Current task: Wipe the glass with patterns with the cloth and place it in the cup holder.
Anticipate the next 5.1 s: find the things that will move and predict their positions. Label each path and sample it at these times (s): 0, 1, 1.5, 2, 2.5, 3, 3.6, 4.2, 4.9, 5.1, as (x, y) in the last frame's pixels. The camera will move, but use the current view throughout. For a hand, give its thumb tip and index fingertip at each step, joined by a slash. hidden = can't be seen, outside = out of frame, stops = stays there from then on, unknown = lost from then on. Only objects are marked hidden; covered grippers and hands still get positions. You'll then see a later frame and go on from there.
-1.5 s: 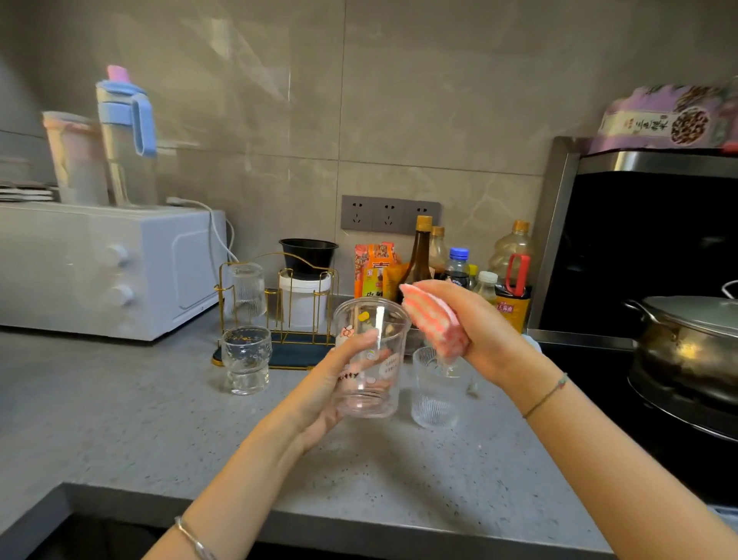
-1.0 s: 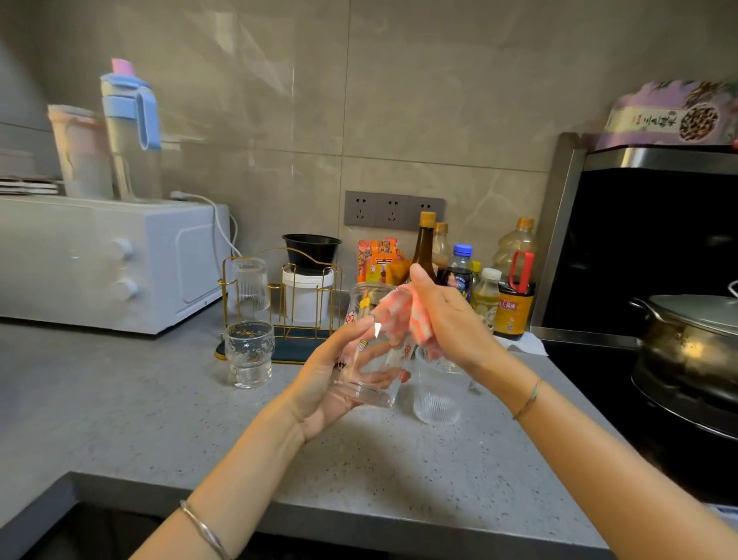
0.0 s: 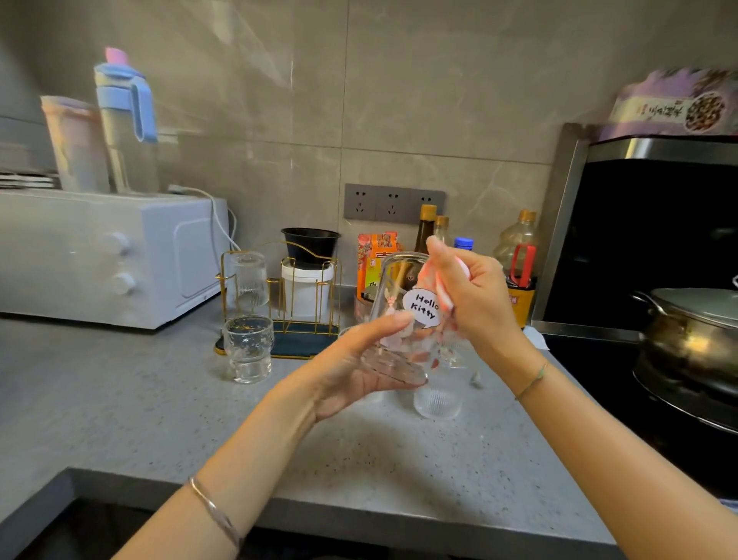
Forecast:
Hello Kitty patterned glass: (406, 320) (396, 291) (395, 291) (381, 300) (372, 276) (357, 280) (364, 305) (300, 375) (291, 366) (301, 321)
pink and white striped cloth: (438, 286) (427, 264) (426, 259) (416, 276) (409, 252) (393, 248) (376, 273) (381, 343) (374, 442) (374, 442)
left hand: (427, 333)/(430, 319) (428, 322)/(404, 280) (436, 319)/(403, 275) (388, 291)/(417, 302) (364, 276)/(408, 289) (371, 284)/(367, 278) (390, 335)/(363, 301) (312, 386)/(319, 380) (283, 340)/(317, 359) (288, 291)/(331, 313)
right hand: (431, 239)/(432, 298) (418, 219)/(424, 286) (414, 217)/(421, 278) (419, 218)/(412, 284) (410, 204)/(409, 271) (398, 205)/(393, 270) (372, 234)/(374, 294) (390, 306)/(371, 337) (322, 383)/(323, 340) (297, 366)/(309, 295)

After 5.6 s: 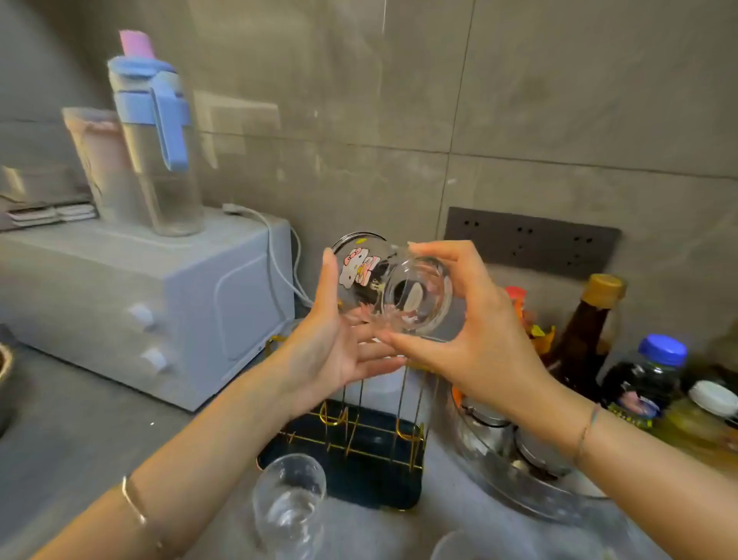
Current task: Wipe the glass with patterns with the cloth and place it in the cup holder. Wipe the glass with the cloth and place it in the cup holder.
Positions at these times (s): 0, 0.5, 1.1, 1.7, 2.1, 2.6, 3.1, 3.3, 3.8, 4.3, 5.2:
Hello Kitty patterned glass: (390, 285) (373, 273) (373, 341) (355, 372) stops
left hand: (337, 254)/(405, 300) (320, 271)/(332, 297) (320, 280)/(332, 317) (319, 286)/(335, 320) (322, 285)/(336, 322) (323, 288)/(334, 325) (330, 290)/(333, 322) (336, 312)/(342, 307) (401, 481)/(402, 447) outside outside
right hand: (378, 335)/(408, 252) (365, 267)/(380, 237) (369, 330)/(368, 304) (348, 366)/(346, 336) (347, 366)/(347, 334) (347, 364)/(345, 331) (376, 311)/(373, 300) (403, 311)/(395, 299) (479, 497)/(461, 456) outside outside

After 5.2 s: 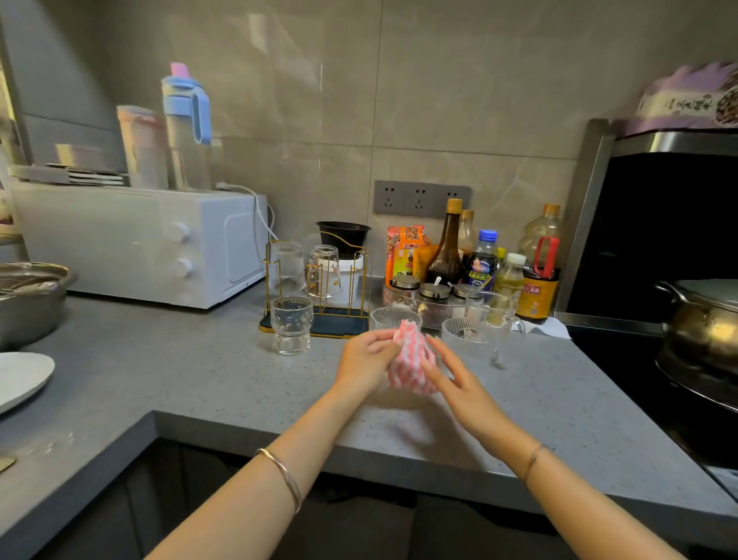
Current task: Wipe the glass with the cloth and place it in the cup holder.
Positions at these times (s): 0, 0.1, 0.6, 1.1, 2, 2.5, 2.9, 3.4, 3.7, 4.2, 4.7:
pink and white striped cloth: (411, 359) (410, 352) (426, 361) (436, 341) (407, 275) (389, 276) (369, 293) (365, 301) (379, 283) (363, 302) (386, 284)
ribbed clear glass: (392, 330) (392, 330) (392, 330) (395, 343) (374, 303) (382, 315) (374, 305) (365, 296) (373, 305) (364, 300) (375, 312)
left hand: (400, 343)/(407, 337) (401, 332)/(405, 330) (380, 312)/(377, 301) (414, 354)/(380, 322) (351, 284)/(389, 291) (369, 287)/(393, 293) (362, 292)/(386, 292) (344, 281)/(383, 289) (371, 289)/(388, 295) (346, 281)/(381, 288) (364, 289)/(391, 296)
right hand: (420, 360)/(419, 332) (418, 353)/(418, 324) (438, 333)/(415, 331) (445, 325)/(438, 304) (405, 286)/(412, 258) (387, 286)/(374, 264) (372, 306)/(354, 290) (367, 318)/(353, 293) (381, 296)/(372, 273) (366, 317)/(353, 296) (385, 300)/(376, 275)

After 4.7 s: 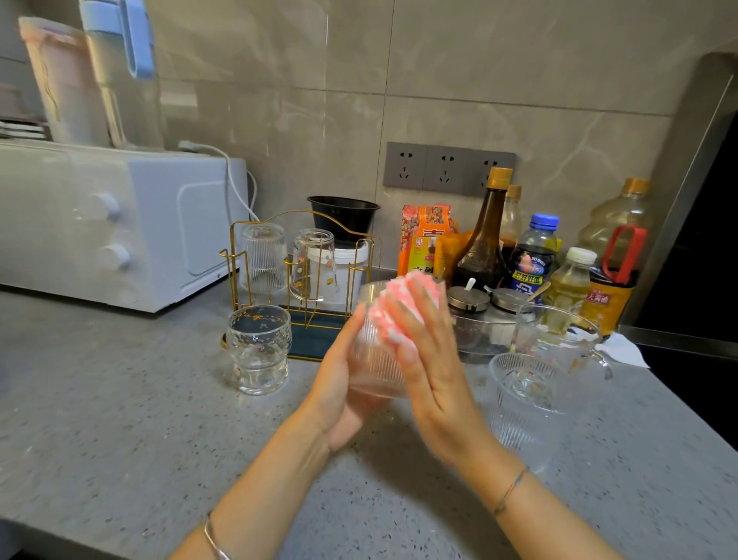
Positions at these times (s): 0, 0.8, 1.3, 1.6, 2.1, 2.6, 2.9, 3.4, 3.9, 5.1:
pink and white striped cloth: (404, 307) (386, 317) (414, 297) (402, 307) (417, 298) (371, 326) (417, 299) (381, 324) (427, 301) (383, 302)
ribbed clear glass: (383, 339) (378, 336) (389, 348) (381, 343) (394, 349) (372, 322) (390, 341) (375, 322) (399, 328) (371, 309)
left hand: (366, 309)/(408, 319) (357, 304)/(403, 313) (370, 308)/(410, 322) (372, 311)/(406, 320) (376, 310)/(418, 324) (353, 301)/(394, 310) (374, 308)/(420, 320) (356, 301)/(403, 310) (394, 299)/(431, 312) (351, 278)/(418, 291)
right hand: (401, 335)/(387, 288) (387, 344)/(373, 297) (416, 313)/(404, 270) (400, 329)/(389, 285) (424, 312)/(413, 272) (376, 346)/(362, 299) (425, 308)/(417, 266) (383, 339)/(373, 289) (429, 320)/(434, 264) (391, 330)/(391, 243)

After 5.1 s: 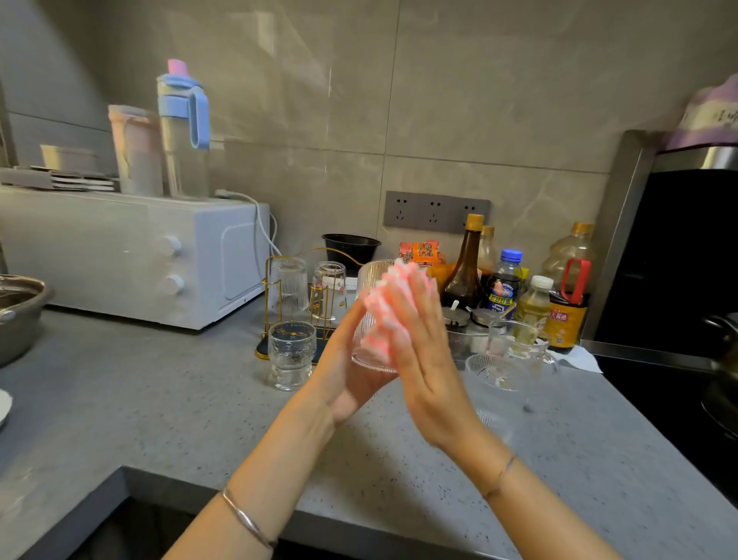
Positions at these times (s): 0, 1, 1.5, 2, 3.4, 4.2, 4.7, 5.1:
pink and white striped cloth: (392, 309) (417, 279) (397, 320) (421, 279) (387, 324) (397, 321) (416, 290) (448, 284)
ribbed clear glass: (383, 316) (390, 322) (392, 304) (395, 318) (391, 311) (396, 323) (395, 336) (404, 346)
left hand: (371, 296)/(413, 305) (380, 297)/(417, 310) (365, 283)/(421, 296) (380, 298)/(423, 307) (365, 289)/(412, 298) (374, 300)/(414, 313) (381, 314)/(421, 328) (401, 332)/(419, 331)
right hand: (397, 325)/(396, 275) (419, 293)/(418, 248) (397, 340)/(397, 290) (430, 284)/(433, 238) (390, 340)/(386, 289) (400, 333)/(388, 288) (426, 285)/(409, 259) (458, 260)/(442, 279)

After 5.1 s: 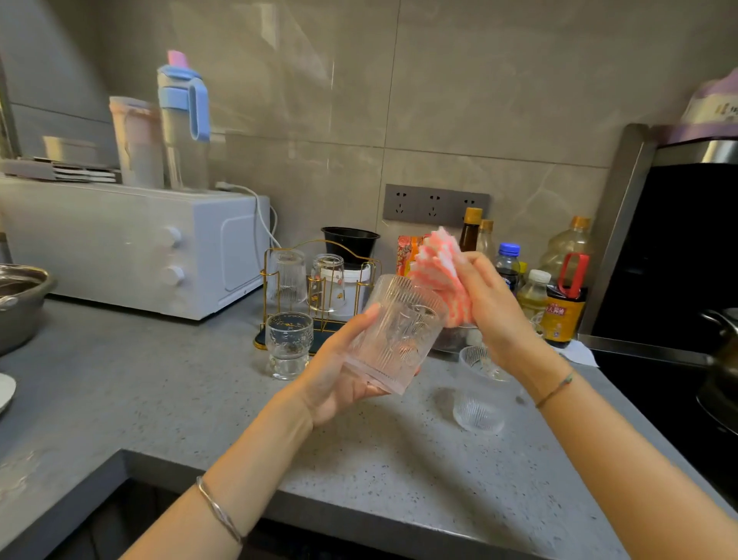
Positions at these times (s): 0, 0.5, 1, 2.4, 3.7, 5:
pink and white striped cloth: (441, 275) (414, 305) (416, 324) (429, 317) (416, 327) (428, 309)
ribbed clear glass: (395, 335) (388, 329) (405, 326) (423, 314) (414, 326) (418, 304)
left hand: (391, 320)/(411, 321) (380, 304)/(406, 323) (385, 290)/(415, 321) (391, 275)/(405, 297) (387, 286)/(406, 312) (404, 289)/(393, 276)
right hand: (450, 251)/(435, 270) (432, 271)/(413, 293) (403, 344)/(403, 323) (410, 296)/(405, 299) (403, 339)/(395, 309) (421, 306)/(405, 302)

